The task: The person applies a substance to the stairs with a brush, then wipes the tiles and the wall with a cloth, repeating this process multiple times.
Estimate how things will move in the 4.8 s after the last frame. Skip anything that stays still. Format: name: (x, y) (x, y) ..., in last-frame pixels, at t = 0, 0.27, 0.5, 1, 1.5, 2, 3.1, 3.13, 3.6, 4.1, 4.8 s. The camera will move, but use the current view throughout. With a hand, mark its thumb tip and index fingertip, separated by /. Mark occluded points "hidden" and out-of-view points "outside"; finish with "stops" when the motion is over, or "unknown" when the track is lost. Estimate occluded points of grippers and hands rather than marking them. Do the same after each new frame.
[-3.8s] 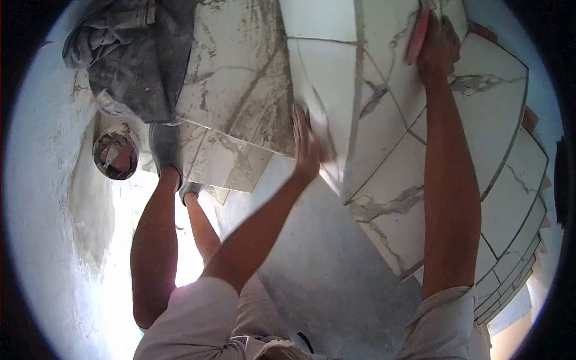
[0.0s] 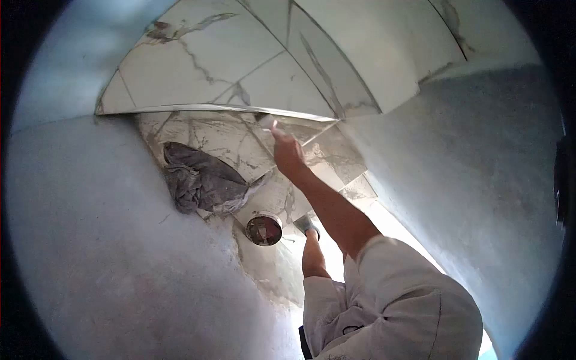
gray cloth rag: (205, 182) (205, 182) (205, 182) (205, 182) (205, 182) (205, 182) (210, 173) (210, 171) (167, 160) (228, 23) (228, 23)
red-handled paintbrush: (268, 122) (340, 130) (341, 136) (342, 122) (321, 144) (264, 77) (324, 128) (338, 154) (322, 152) (177, 178) (128, 121)
left hand: (169, 355)/outside (222, 281)/(199, 278) (252, 270)/(236, 263) (237, 241)/(223, 237) (225, 233)/(212, 228) (236, 232)/(223, 226) (200, 177)/(177, 179) (200, 178)/(179, 179) (97, 206)/(96, 195) (198, 185)/(215, 186) (130, 115)/(136, 117)
right hand: (276, 139)/(273, 128) (340, 146)/(339, 136) (351, 144)/(349, 132) (350, 135)/(351, 131) (331, 155)/(327, 146) (285, 92)/(287, 85) (341, 140)/(344, 133) (347, 151)/(351, 144) (344, 168)/(347, 161) (200, 207)/(198, 190) (147, 111)/(133, 90)

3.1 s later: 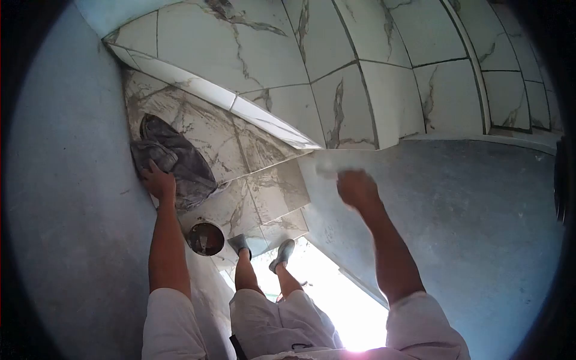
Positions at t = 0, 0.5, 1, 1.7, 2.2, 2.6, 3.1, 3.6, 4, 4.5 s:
gray cloth rag: (175, 162) (178, 123) (282, 38) stops
red-handled paintbrush: (329, 171) (313, 168) (195, 143) (122, 70) (123, 69) (123, 69) (125, 73) (175, 95) (146, 80) (140, 80)
left hand: (170, 163)/(148, 156) (152, 106)/(146, 96) (216, 158)/(225, 166) (130, 65)/(131, 70) (129, 74)/(127, 75) (132, 74)/(129, 72) (131, 80)/(130, 78) (181, 107)/(176, 102) (157, 90)/(148, 82) (155, 94)/(141, 85)
right hand: (339, 170)/(340, 167) (329, 183)/(329, 180) (221, 178)/(219, 161) (169, 67)/(168, 38) unknown

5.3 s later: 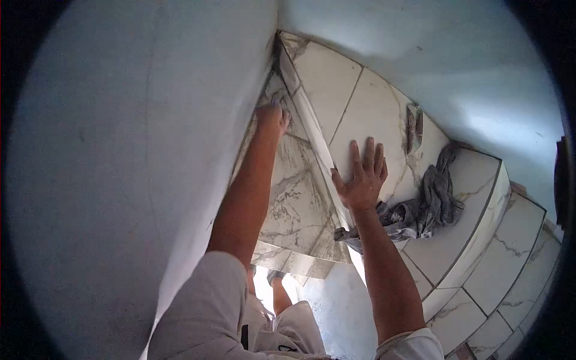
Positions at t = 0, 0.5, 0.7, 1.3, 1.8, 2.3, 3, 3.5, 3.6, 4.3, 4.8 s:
red-handled paintbrush: (277, 101) (274, 107) (274, 82) (275, 79) (276, 83) (292, 119) (275, 70) (275, 69) (281, 84) (282, 94) (283, 101)
left hand: (275, 101)/(276, 100) (264, 109)/(266, 109) (276, 85)/(279, 86) (283, 95)/(278, 89) (280, 102)/(277, 103) (292, 133)/(290, 128) (279, 84)/(276, 82) (279, 84)/(275, 79) (286, 99)/(283, 96) (314, 185)/(311, 180) (286, 114)/(283, 109)

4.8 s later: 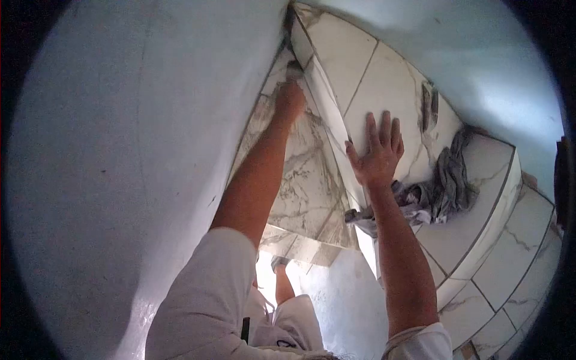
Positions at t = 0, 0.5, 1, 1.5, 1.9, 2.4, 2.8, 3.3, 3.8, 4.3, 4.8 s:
red-handled paintbrush: (293, 75) (301, 99) (320, 172) (334, 218) (295, 197) (298, 216) (341, 209) (348, 226) (356, 256) (364, 263) (348, 263)
left hand: (296, 87)/(293, 83) (304, 122)/(299, 107) (316, 192)/(313, 173) (324, 215)/(325, 203) (297, 215)/(291, 211) (294, 257)/(295, 243) (272, 225)/(272, 201) (271, 223)/(272, 196) unknown
right hand: (350, 141)/(371, 111) (350, 141)/(372, 113) (350, 143)/(372, 116) (351, 142)/(372, 115) (345, 160)/(370, 138) (300, 226)/(298, 220) (330, 220)/(337, 209) (343, 247)/(349, 233) (350, 268)/(353, 259) (359, 274)/(361, 270) (350, 273)/(352, 265)

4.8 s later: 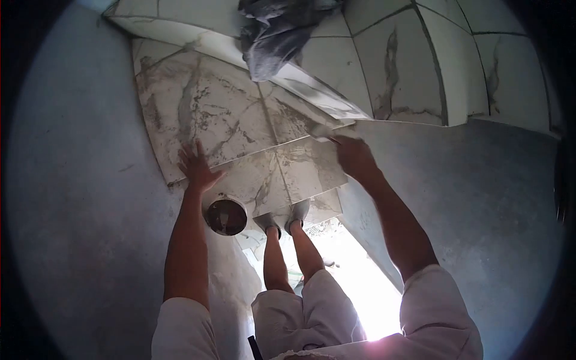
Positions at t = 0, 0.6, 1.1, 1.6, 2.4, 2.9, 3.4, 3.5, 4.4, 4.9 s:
red-handled paintbrush: (323, 134) (232, 101) (270, 140) (145, 119) (169, 178) (155, 162) (151, 111) (165, 141) (215, 154) (209, 166)
round scoop container with tools inside: (226, 216) (226, 216) (228, 216) (240, 241) (271, 286) (273, 290) (270, 286) (268, 287) (231, 241) (230, 207)
left hand: (220, 168)/(194, 137) (223, 236)/(217, 244) (233, 230)/(231, 226) (243, 255)/(245, 251) (276, 304)/(276, 299) (278, 309)/(279, 303) (274, 307)/(276, 301) (273, 309)/(275, 302) (229, 269)/(232, 264) (220, 226)/(223, 225)
right hand: (337, 142)/(332, 133) (255, 111)/(250, 103) (287, 149)/(287, 142) (155, 135)/(158, 131) (181, 179)/(184, 174) (173, 182)/(177, 178) (159, 129)/(162, 127) (175, 157)/(179, 155) (230, 162)/(225, 151) (237, 177)/(230, 168)

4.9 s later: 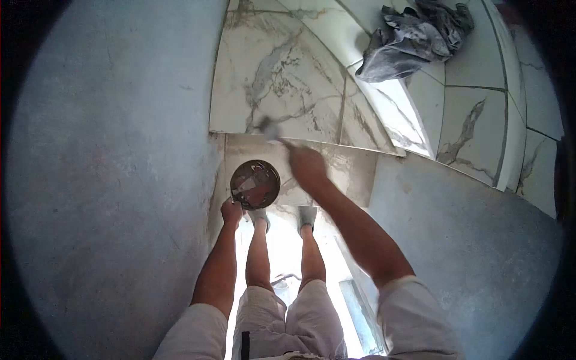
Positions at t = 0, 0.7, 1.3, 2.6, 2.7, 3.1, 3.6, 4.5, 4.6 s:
gray cloth rag: (414, 40) (414, 40) (414, 40) (251, 68) (252, 69) (259, 73) (249, 72) (244, 68) (245, 65)
red-handled paintbrush: (272, 132) (359, 132) (447, 112) (441, 88) stops
left hand: (237, 199)/(239, 199) (236, 192)/(237, 192) (291, 122)/(287, 104) (252, 10)/outside (254, 8)/outside (270, 16)/(266, 8) (272, 17)/(269, 7) (262, 4)/outside (261, 0)/outside
right hand: (296, 156)/(291, 145) (368, 149)/(368, 143) (444, 151)/(444, 137) (355, 9)/outside (353, 10)/outside stops

